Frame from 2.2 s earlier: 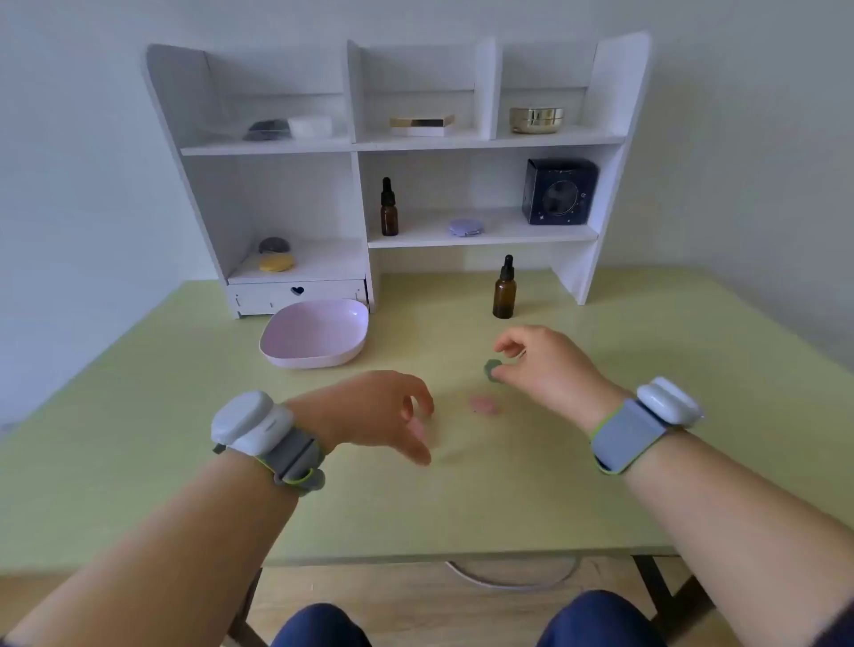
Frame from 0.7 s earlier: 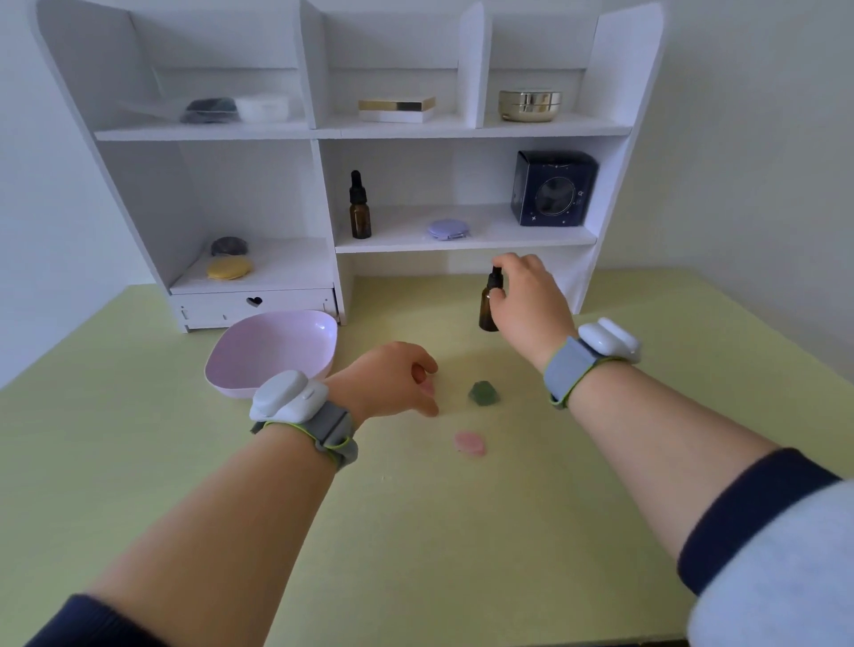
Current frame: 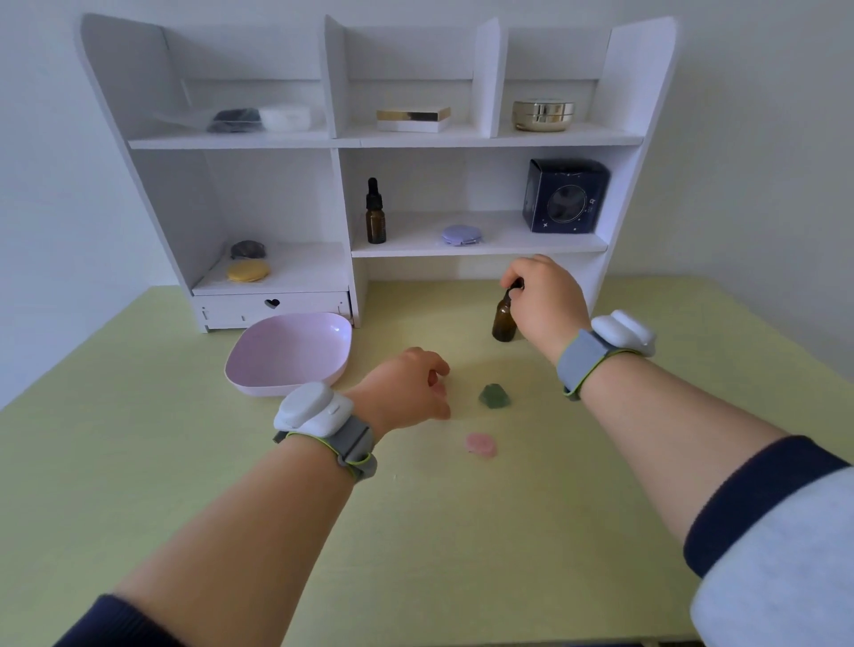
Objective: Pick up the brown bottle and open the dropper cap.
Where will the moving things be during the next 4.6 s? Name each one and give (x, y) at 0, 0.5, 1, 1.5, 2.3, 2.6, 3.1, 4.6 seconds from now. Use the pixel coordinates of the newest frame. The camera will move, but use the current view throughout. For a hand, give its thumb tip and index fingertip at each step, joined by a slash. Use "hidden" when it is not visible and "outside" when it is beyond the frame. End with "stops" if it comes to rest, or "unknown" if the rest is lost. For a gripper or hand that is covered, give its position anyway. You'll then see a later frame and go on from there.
brown glass bottle: (504, 323) (480, 341) (462, 357) (466, 359) (462, 357) (465, 354) (467, 344) (473, 337)
black dropper cap: (515, 288) (505, 307) (493, 335) (498, 344) (493, 343) (501, 336) (501, 316) (509, 314)
pink triangular stone: (439, 387) (439, 405) stops
left hand: (446, 400)/(449, 368) (480, 350)/(455, 310) (477, 377)/(453, 360) (473, 379)/(457, 370) (461, 378)/(444, 373) (470, 373)/(454, 363) (481, 366)/(463, 353) (481, 356)/(467, 347)
right hand: (528, 287)/(507, 282) (516, 294)/(498, 284) (488, 297)/(499, 347) (485, 316)/(505, 353) (494, 327)/(493, 325) (494, 304)/(503, 326) (505, 291)/(495, 291) (512, 286)/(498, 292)

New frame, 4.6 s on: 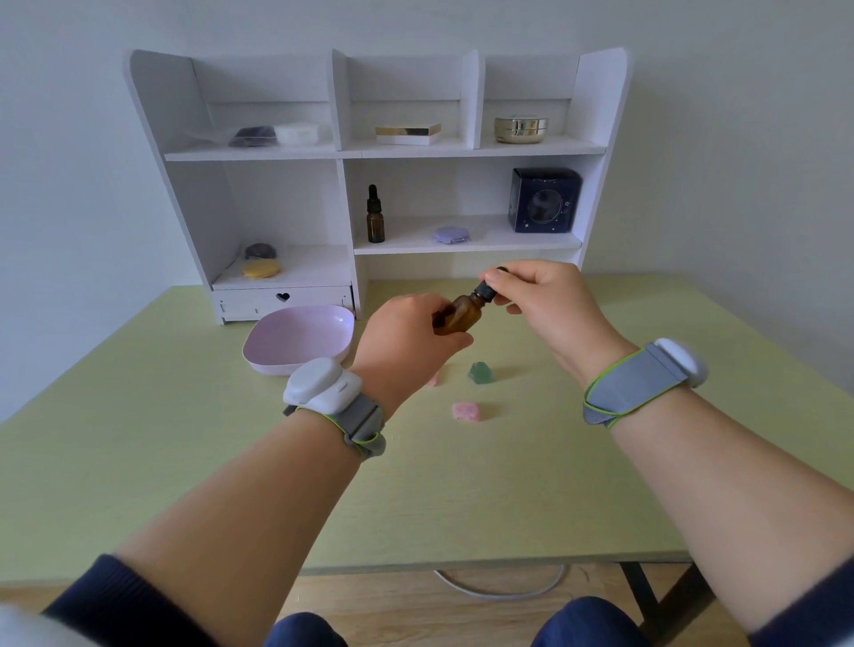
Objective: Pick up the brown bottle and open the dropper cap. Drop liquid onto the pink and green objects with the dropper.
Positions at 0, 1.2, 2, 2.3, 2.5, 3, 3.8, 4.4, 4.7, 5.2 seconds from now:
brown glass bottle: (458, 315) (450, 320) (447, 330) stops
black dropper cap: (486, 291) (531, 269) (516, 285) (513, 294) (501, 304) (493, 312) (491, 317) stops
left hand: (466, 332)/(454, 325) (458, 331)/(446, 331) (430, 324)/(417, 316) (382, 362)/(384, 363) (366, 383)/(363, 386) stops
right hand: (490, 270)/(479, 276) (540, 253)/(531, 266) (519, 265)/(517, 279) (514, 273)/(510, 288) (501, 283)/(501, 299) (492, 292)/(491, 306) (490, 294)/(486, 311) stops

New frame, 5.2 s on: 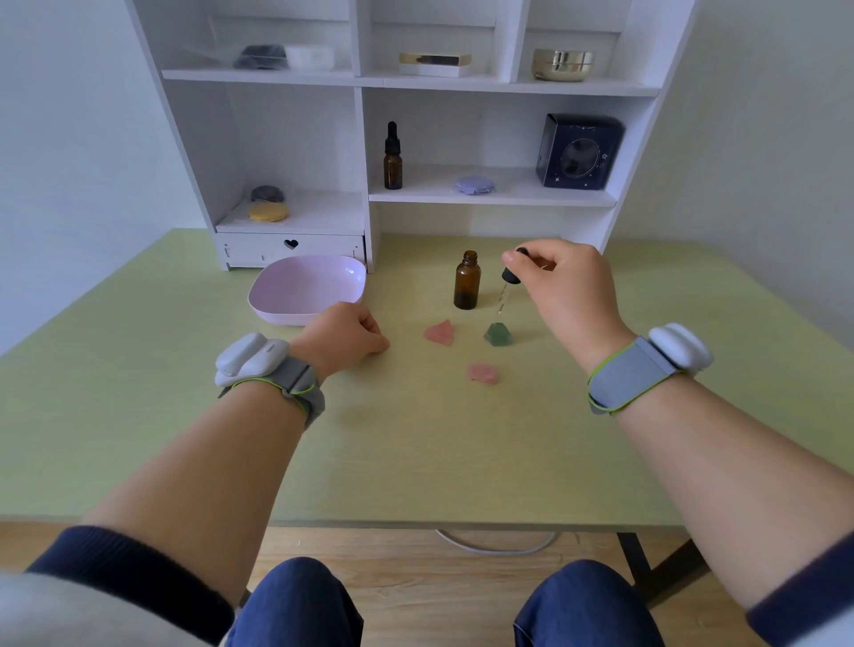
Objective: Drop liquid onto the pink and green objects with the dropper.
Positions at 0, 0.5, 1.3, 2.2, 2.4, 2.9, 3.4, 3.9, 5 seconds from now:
black dropper cap: (512, 273) (472, 277) (447, 278) (455, 272) (456, 273) (459, 273) (460, 274) (461, 273) (460, 284)
right hand: (513, 251)/(507, 271) (473, 255)/(468, 272) (447, 255)/(446, 280) (457, 251)/(456, 275) (457, 251)/(458, 277) (463, 254)/(462, 277) (463, 253)/(464, 277) (464, 252)/(465, 277) (463, 262)/(463, 290)

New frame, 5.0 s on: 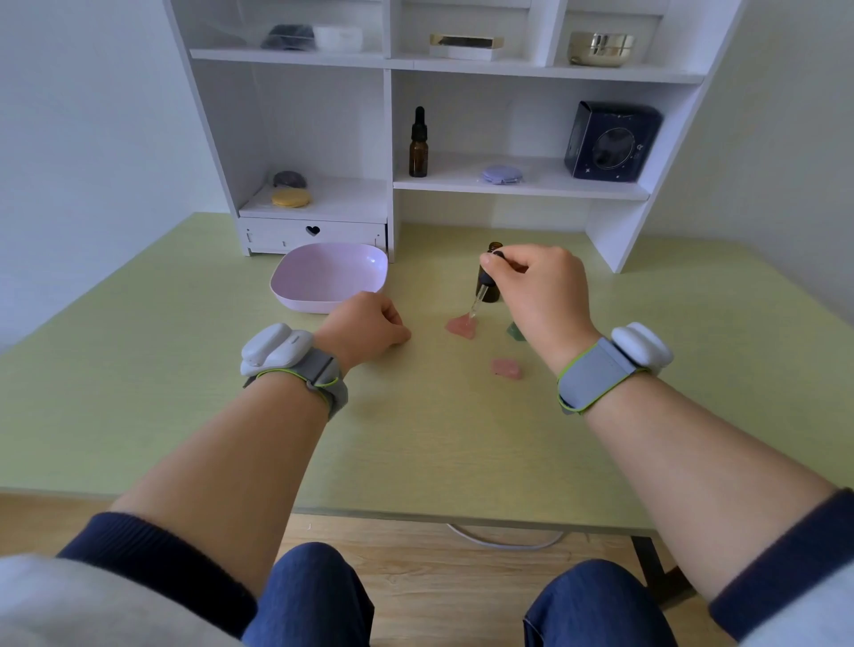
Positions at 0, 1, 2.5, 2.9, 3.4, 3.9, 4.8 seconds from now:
black dropper cap: (487, 276) (518, 196) (496, 246) (500, 230) (525, 199) (537, 255) (532, 305)
right hand: (491, 253)/(490, 282) (522, 168)/(516, 188) (496, 227)/(506, 253) (499, 210)/(503, 229) (531, 172)/(525, 188) (542, 227)/(538, 248) (534, 281)/(533, 301)

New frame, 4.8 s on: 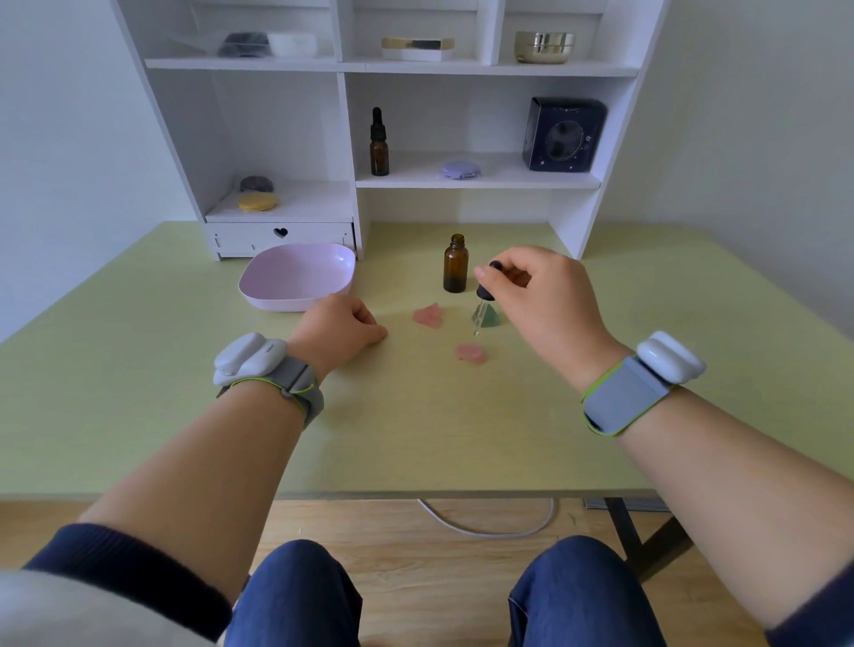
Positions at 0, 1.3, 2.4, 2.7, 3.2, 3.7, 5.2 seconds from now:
black dropper cap: (487, 289) (492, 295) (474, 295) (480, 292) (489, 294) (487, 288) (459, 227)
right hand: (486, 267)/(488, 286) (490, 271)/(490, 296) (473, 273)/(474, 296) (481, 271)/(483, 292) (489, 271)/(492, 294) (486, 266)/(489, 288) (461, 210)/(457, 218)

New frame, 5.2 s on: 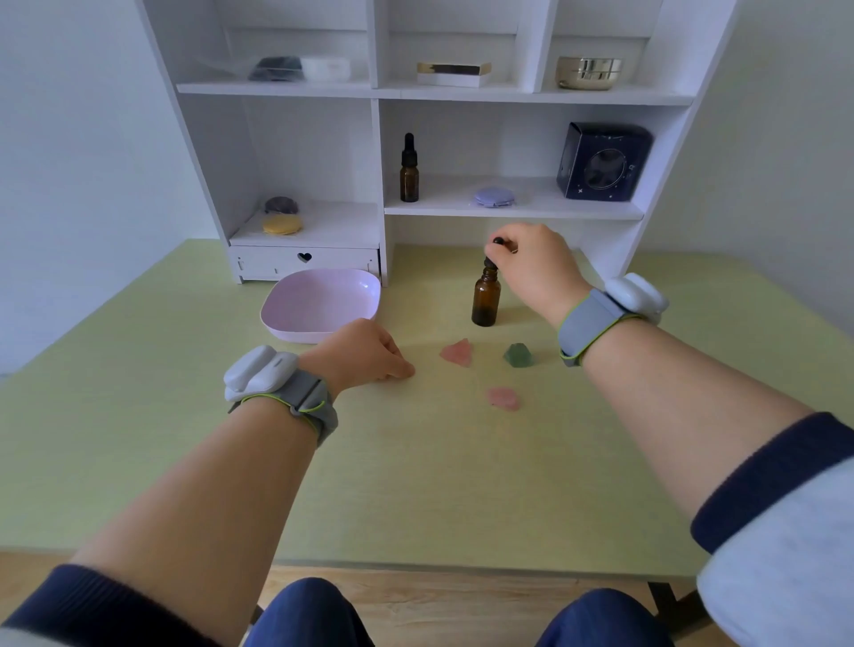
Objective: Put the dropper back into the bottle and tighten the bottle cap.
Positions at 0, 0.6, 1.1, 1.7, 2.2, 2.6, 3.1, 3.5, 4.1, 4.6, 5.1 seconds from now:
brown glass bottle: (486, 300) (484, 304) (492, 306) (487, 309) (488, 313) stops
black dropper cap: (492, 260) (491, 267) (504, 268) (508, 262) (514, 264) (515, 279) (519, 292) (517, 304) (520, 302) (516, 300) (516, 293)
left hand: (410, 371)/(398, 372) (410, 371)/(398, 371) (408, 371)/(397, 373) (476, 322)/(463, 290) (492, 330)/(482, 303) (483, 333)/(480, 305) (481, 332)/(486, 304) (480, 344)/(484, 322) (484, 337)/(490, 313) stops
right hand: (496, 243)/(490, 250) (481, 286)/(490, 245) (487, 289)/(501, 268) (487, 289)/(498, 263) (495, 276)/(508, 258) (516, 289)/(500, 268) (511, 268)/(519, 286) (510, 279)/(512, 289) (516, 273)/(526, 313) (512, 289)/(506, 297) (510, 302)/(506, 288)

